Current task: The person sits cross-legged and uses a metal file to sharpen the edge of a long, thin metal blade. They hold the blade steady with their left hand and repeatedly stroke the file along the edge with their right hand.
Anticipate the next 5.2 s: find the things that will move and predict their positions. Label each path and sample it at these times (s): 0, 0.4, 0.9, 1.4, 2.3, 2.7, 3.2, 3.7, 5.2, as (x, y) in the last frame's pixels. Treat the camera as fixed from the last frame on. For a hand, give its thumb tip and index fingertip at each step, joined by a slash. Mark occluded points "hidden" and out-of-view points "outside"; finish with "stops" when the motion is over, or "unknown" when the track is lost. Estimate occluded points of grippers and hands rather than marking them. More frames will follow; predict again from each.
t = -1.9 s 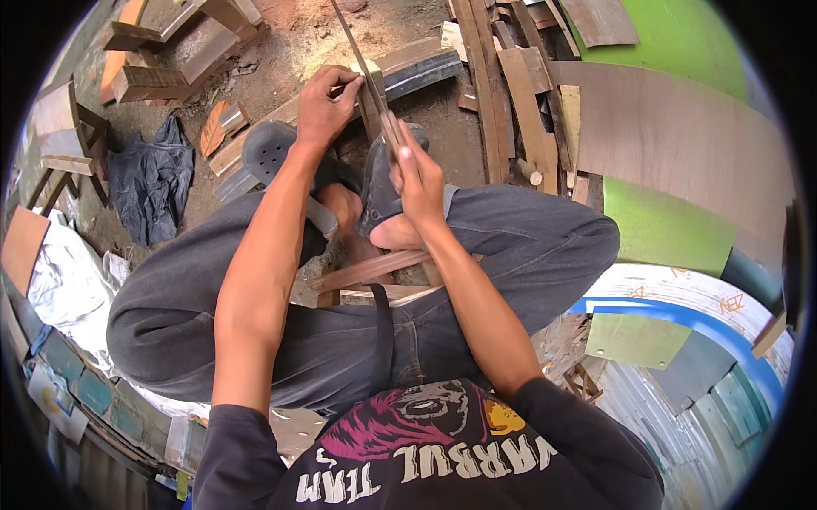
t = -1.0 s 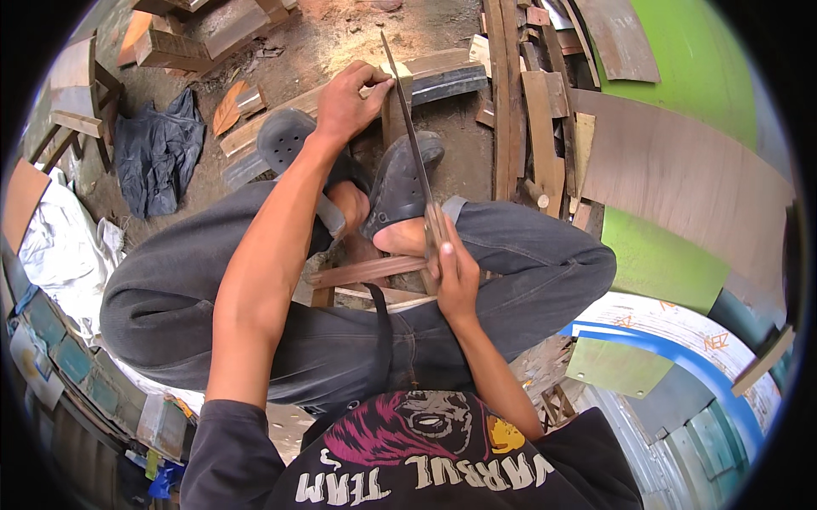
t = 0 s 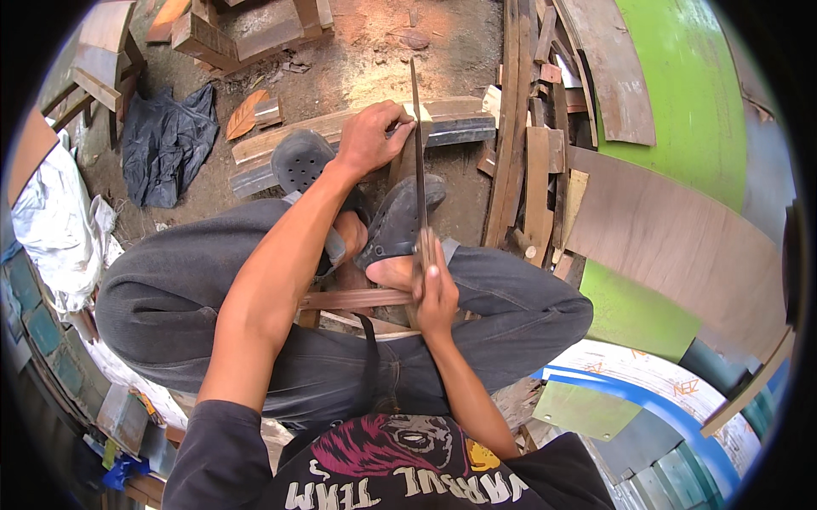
hand saw with wooden handle: (420, 189) (424, 223) (421, 200) (424, 197) (529, 273) (541, 270) (492, 238) (471, 224) (452, 187)
short wooden block: (407, 147) (404, 145) (407, 145) (404, 148) (403, 138) (419, 134) (413, 145) (410, 136) (415, 143)
left hand: (412, 126)/(405, 124) (409, 121)/(402, 118) (411, 125)/(405, 120) (411, 125)/(403, 123) (418, 133)/(416, 94) (430, 106)/(427, 75) (424, 121)/(425, 94) (408, 101)/(395, 100) (414, 112)/(408, 115)
right hand: (434, 265)/(435, 239) (440, 290)/(441, 262) (439, 269)/(437, 245) (443, 273)/(439, 249) (521, 355)/(522, 326) (523, 356)/(528, 326) (494, 318)/(495, 286) (470, 294)/(481, 261) (460, 248)/(471, 212)

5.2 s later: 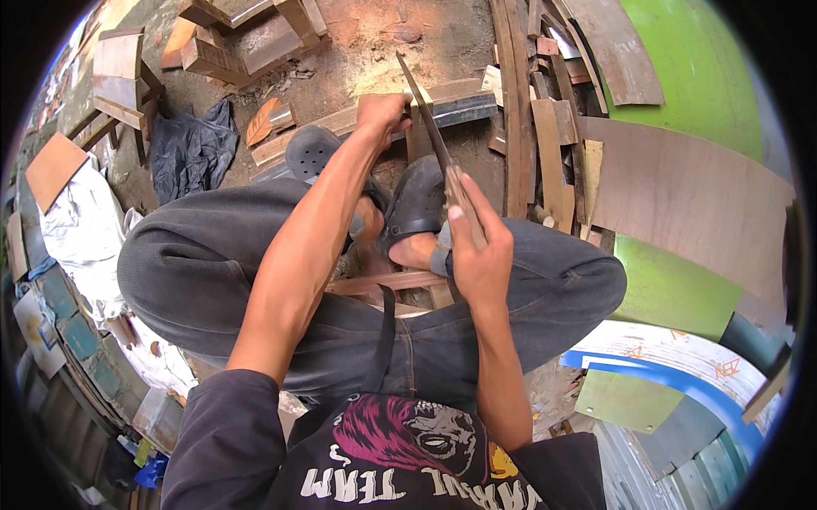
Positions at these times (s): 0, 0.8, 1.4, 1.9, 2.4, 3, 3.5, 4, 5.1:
hand saw with wooden handle: (442, 153) (451, 190) (447, 156) (452, 170) (456, 196) (439, 168) (448, 197) (451, 205) (436, 157)
right hand: (458, 211)/(466, 176) (468, 253)/(480, 219) (470, 214)/(477, 185) (483, 239)/(488, 213) (475, 262)/(484, 234) (460, 209)/(466, 179) (468, 255)/(472, 225) (472, 282)/(476, 253) (459, 224)/(465, 196)

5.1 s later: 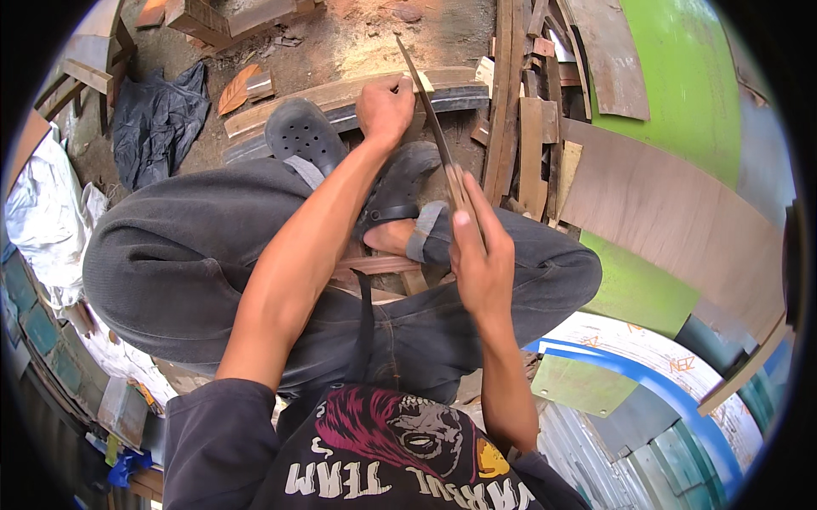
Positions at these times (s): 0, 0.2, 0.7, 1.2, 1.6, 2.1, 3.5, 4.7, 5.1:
hand saw with wooden handle: (443, 150) (451, 181) (458, 210) (444, 148) (445, 132) (473, 243) (495, 209) (451, 162) (445, 166)
left hand: (410, 79)/(402, 85) (411, 77)/(403, 79) (414, 83)/(408, 81) (418, 80)/(409, 80) (409, 75)/(401, 74) (393, 64)/(382, 58) (429, 92)/(400, 75) (411, 88)/(406, 77) (406, 88)/(401, 75)
right hand: (462, 223)/(465, 194) (474, 259)/(474, 225) (477, 281)/(478, 248) (457, 210)/(458, 184) (459, 180)/(457, 159) (484, 318)/(487, 284) (491, 286)/(504, 254) (454, 229)/(463, 199) (444, 231)/(454, 200)

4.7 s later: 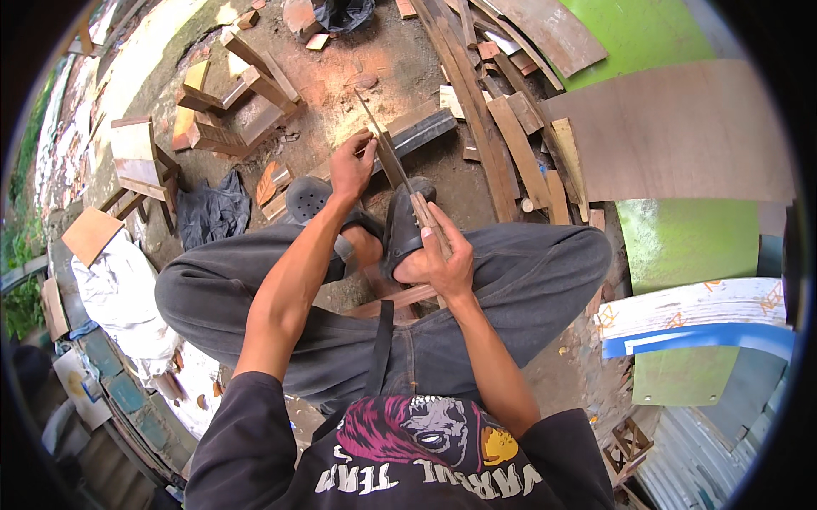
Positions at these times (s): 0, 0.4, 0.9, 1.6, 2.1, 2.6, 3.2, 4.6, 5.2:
hand saw with wooden handle: (405, 178) (404, 184) (411, 198) (414, 205) (397, 165) (376, 121) (373, 123) (418, 214) (426, 227)
right hand: (429, 230)/(433, 205) (425, 236)/(429, 210) (438, 253)/(442, 224) (443, 261)/(449, 234) (421, 204)/(424, 186) (393, 144)/(399, 132) (394, 153)/(399, 141) (449, 276)/(451, 249) (459, 282)/(459, 257)

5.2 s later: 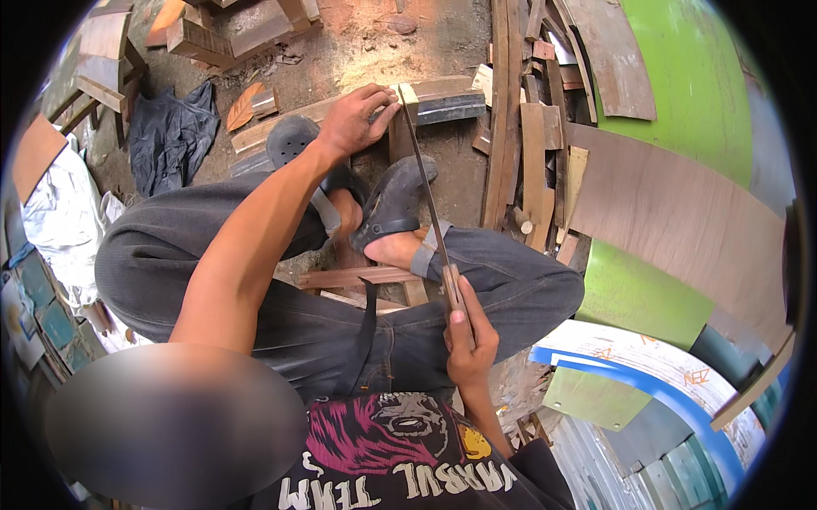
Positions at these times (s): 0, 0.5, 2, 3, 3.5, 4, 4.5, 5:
hand saw with wooden handle: (437, 229) (427, 193) (421, 113) (430, 166) (437, 214) (430, 212) (422, 190) (424, 172)
right hand: (459, 302)/(461, 272) (445, 261)/(449, 230) (434, 153)/(438, 133) (453, 221)/(456, 195) (459, 279)/(460, 250) (451, 279)/(450, 251) (432, 250)/(441, 220) (431, 230)/(436, 201)

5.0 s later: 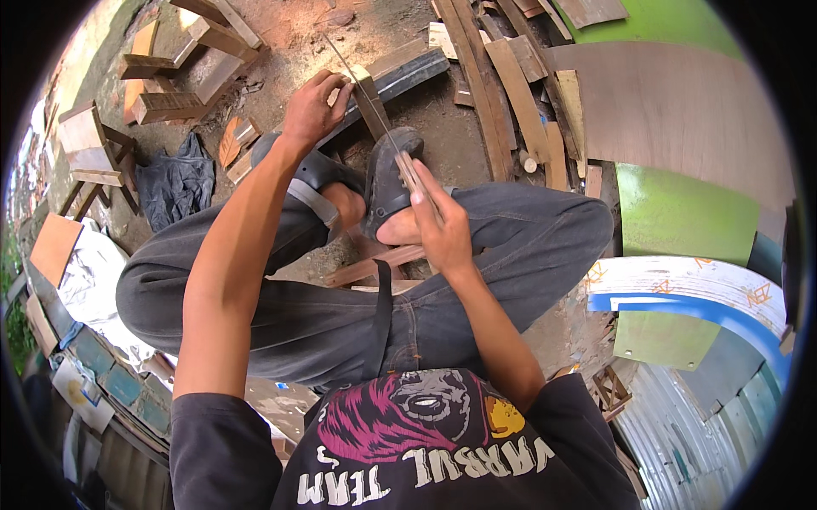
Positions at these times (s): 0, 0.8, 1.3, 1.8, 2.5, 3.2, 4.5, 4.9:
hand saw with wooden handle: (393, 143) (387, 113) (379, 92) (360, 79) (356, 84) (339, 62) (421, 113) (404, 125)
short wooden block: (370, 105) (371, 112) (370, 110) (373, 103) (363, 107) (362, 101) (360, 106) (354, 107)
left hand: (351, 87)/(348, 82) (360, 87)/(355, 86) (367, 94)/(357, 75) (362, 77)/(352, 67) (352, 78)/(344, 74) (343, 63)/(336, 59) (343, 75)/(339, 61) (327, 81)/(328, 78)
right hand: (418, 197)/(417, 167) (413, 159)/(413, 137) (405, 132)/(405, 106) (385, 104)/(385, 79) (370, 110)/(377, 92) (356, 79)/(361, 59) (444, 170)/(448, 139) (427, 177)/(430, 147)

